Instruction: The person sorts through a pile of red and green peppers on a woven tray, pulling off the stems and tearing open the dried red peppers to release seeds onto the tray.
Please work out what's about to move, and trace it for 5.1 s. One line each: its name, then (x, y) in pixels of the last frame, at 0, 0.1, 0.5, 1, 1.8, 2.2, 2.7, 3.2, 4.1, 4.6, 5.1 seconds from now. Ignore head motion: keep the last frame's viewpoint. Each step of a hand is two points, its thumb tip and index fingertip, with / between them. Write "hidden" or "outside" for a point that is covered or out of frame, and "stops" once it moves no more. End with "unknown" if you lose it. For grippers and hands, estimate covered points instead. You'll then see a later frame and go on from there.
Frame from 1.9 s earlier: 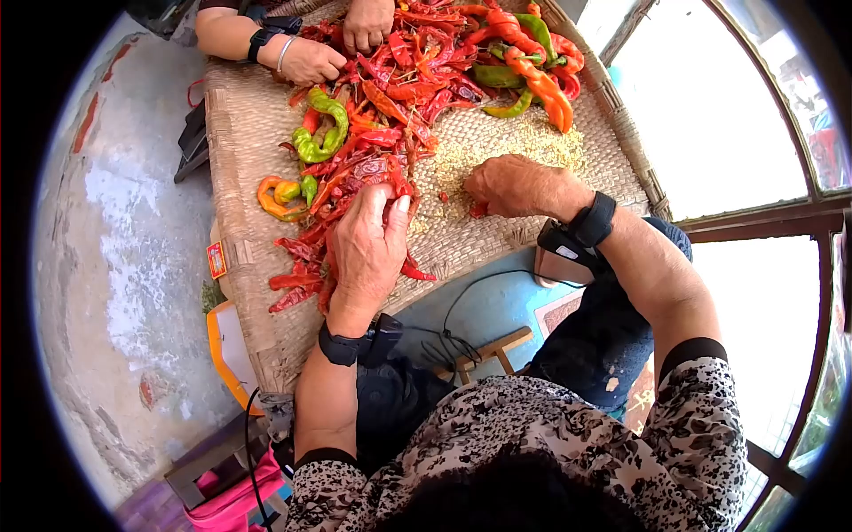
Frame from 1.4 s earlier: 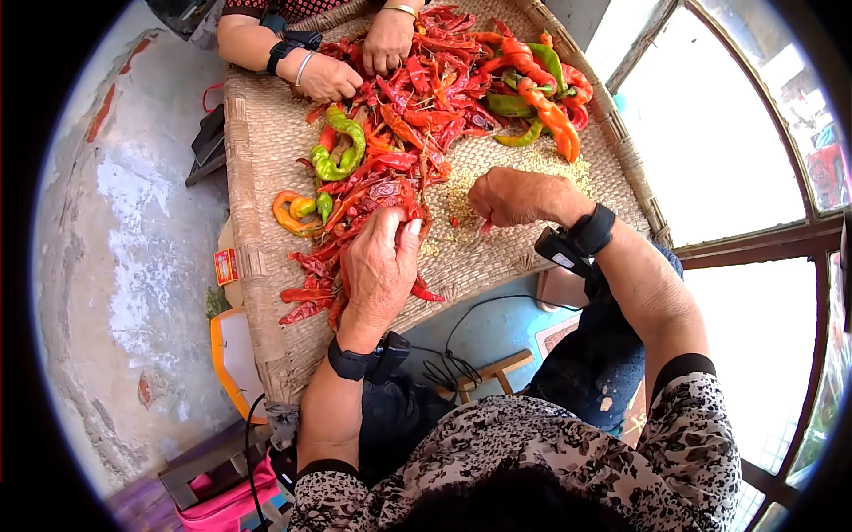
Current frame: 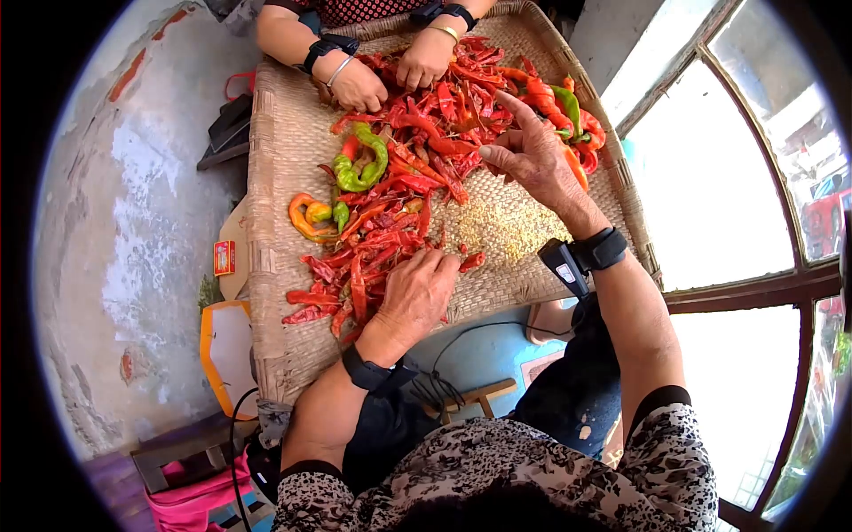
broad dried red pepper: hidden hidden hidden hidden (453, 230) (448, 230) (448, 230) (445, 233) (480, 195) (489, 152) hidden
thin dried red pepper: hidden hidden hidden hidden (476, 247) (476, 247) (473, 227) hidden hidden hidden hidden
left hand: (449, 271)/(447, 263) (448, 271)/(447, 264) (447, 281)/(448, 273) (444, 283)/(450, 273) (437, 290)/(442, 272) stops
right hand: (479, 148)/(496, 96) (466, 171)/(477, 117) (468, 146)/(470, 123) (428, 207)/(418, 189) (477, 220)/(468, 205) (485, 137)/(489, 112) (483, 232)/(496, 227) (456, 231)/(445, 212) (505, 168)/(505, 180) (517, 138)/(499, 138) (487, 269)/(496, 266)

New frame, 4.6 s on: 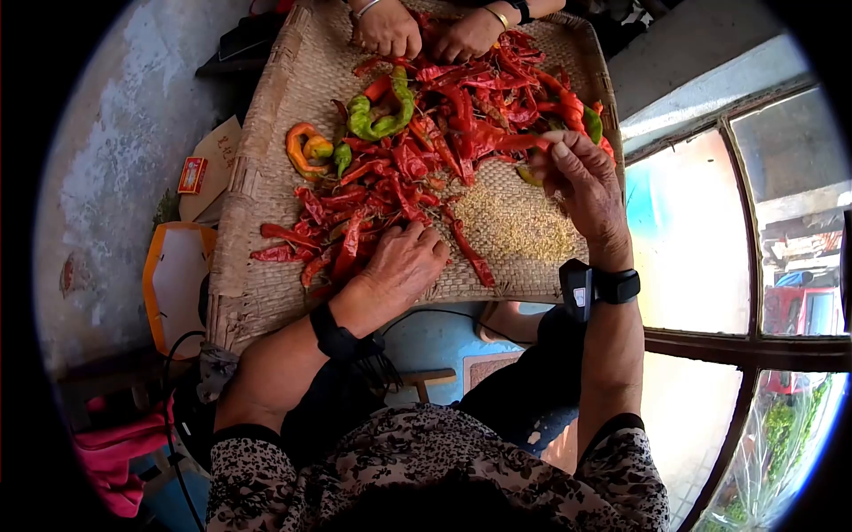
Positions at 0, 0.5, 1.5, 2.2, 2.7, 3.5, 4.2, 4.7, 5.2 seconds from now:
wrinkled dried red pepper: hidden hidden hidden hidden hidden (417, 198) (530, 143) hidden hidden
right hand: (561, 139)/(540, 133) (475, 255)/(484, 254) (442, 214)/(434, 182) (490, 171)/(492, 148) (455, 217)/(454, 202) (408, 207)/(413, 188) (538, 142)/(531, 128) (423, 216)/(422, 202) (555, 127)/(551, 114)

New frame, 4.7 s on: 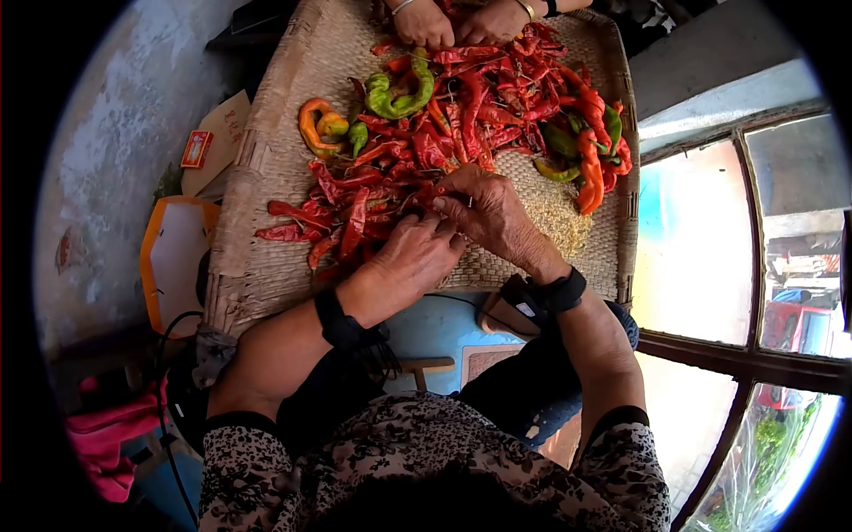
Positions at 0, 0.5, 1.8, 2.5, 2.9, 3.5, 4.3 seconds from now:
left hand: (432, 248)/(447, 228) (430, 252)/(443, 240) (422, 222)/(432, 210) (431, 235)/(437, 224) (443, 236)/(451, 227) (434, 230)/(445, 222) (416, 216)/(428, 199)
right hand: (439, 200)/(439, 187) (581, 121)/(577, 108) (548, 192)/(553, 188) (589, 126)/(596, 100) (467, 232)/(459, 211) (541, 128)/(538, 125) (468, 265)/(460, 253)

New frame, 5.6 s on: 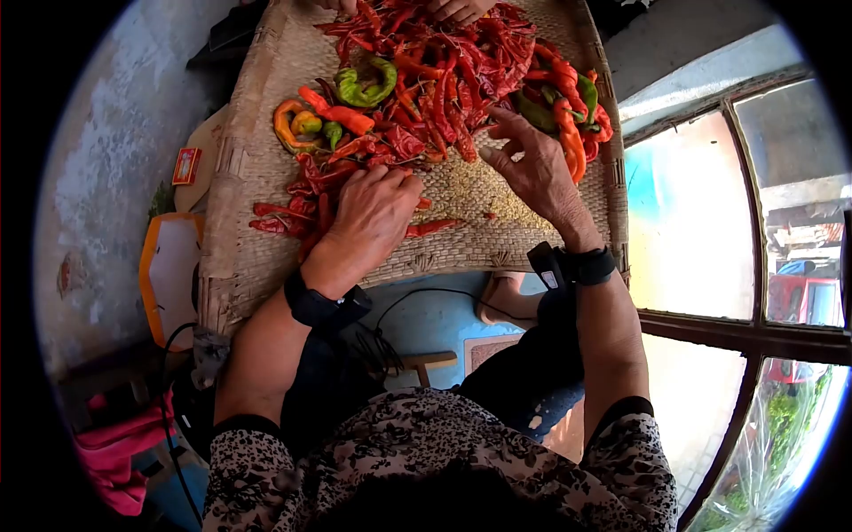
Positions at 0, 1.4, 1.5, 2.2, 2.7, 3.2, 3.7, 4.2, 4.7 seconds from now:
pointed dried red pepper: (431, 227) (476, 164) (512, 73) hidden hidden hidden hidden hidden hidden
left hand: (406, 196)/(409, 184) (405, 218)/(401, 196) (401, 223)/(396, 204) (404, 192)/(410, 183) (395, 219)/(395, 203) (401, 209)/(407, 197) (417, 198)/(428, 175) (413, 220)/(411, 202) (409, 206)/(406, 200)
right hand: (479, 148)/(491, 110) (496, 180)/(493, 173) (544, 99)/(541, 91) (423, 216)/(417, 197) (434, 208)/(428, 187) (459, 195)/(453, 186) (430, 211)/(431, 197) (478, 176)/(483, 179) (436, 222)/(428, 204)

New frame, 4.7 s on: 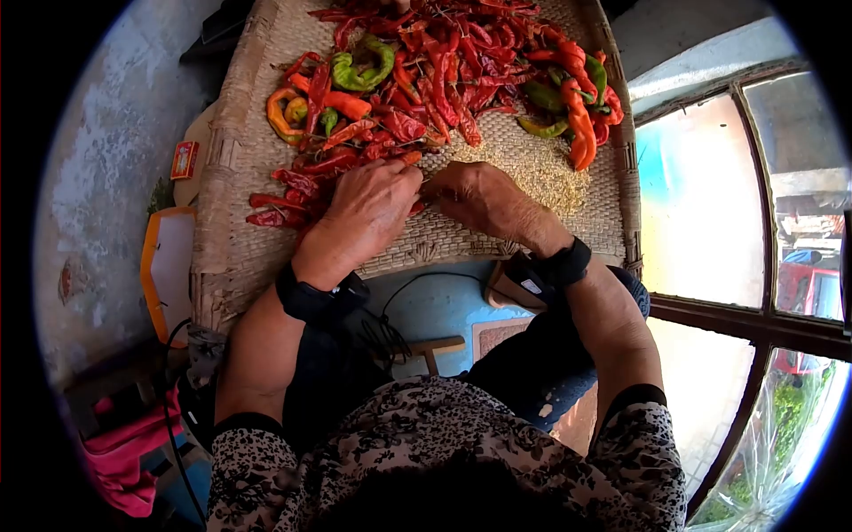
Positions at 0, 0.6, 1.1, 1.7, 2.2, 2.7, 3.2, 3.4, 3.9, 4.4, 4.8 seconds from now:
dried red pepper: hidden (416, 200) (429, 195) (476, 150) hidden hidden hidden hidden hidden hidden hidden
flat dried red pepper: hidden hidden hidden hidden hidden hidden hidden hidden (424, 153) (480, 98) hidden
left hand: (410, 190)/(406, 183) (407, 179)/(405, 171) (423, 172)/(421, 163) (414, 166)/(409, 159) (433, 174)/(429, 167) (411, 193)/(410, 179) (405, 210)/(410, 195) (405, 214)/(410, 200) (423, 218)/(419, 211) (444, 208)/(431, 192) (435, 213)/(433, 200)
right hand: (438, 206)/(429, 187) (489, 191)/(481, 186) (430, 198)/(431, 165) (488, 159)/(494, 167) (434, 207)/(430, 190) (515, 69)/(508, 61) (388, 93)/(395, 72) (389, 125)/(385, 101) (443, 168)/(434, 155) (504, 93)/(496, 85) (422, 129)/(418, 88)

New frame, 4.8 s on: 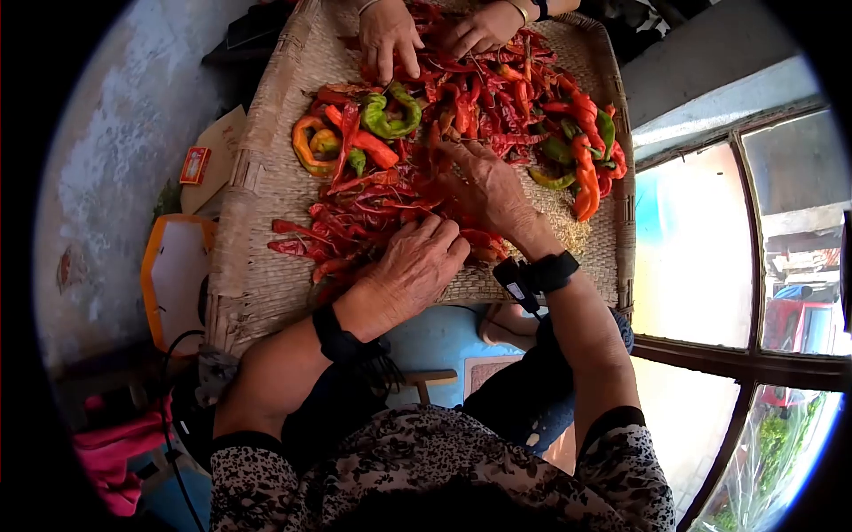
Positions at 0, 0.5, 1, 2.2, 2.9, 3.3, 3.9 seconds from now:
left hand: (448, 257)/(448, 245) (436, 261)/(445, 247) (450, 246)/(455, 237) (441, 257)/(455, 224) stops
right hand: (442, 175)/(443, 135) (430, 193)/(432, 179) (465, 247)/(457, 215) (553, 116)/(544, 99) (491, 200)/(498, 188) (474, 194)/(482, 198) (486, 217)/(493, 208)

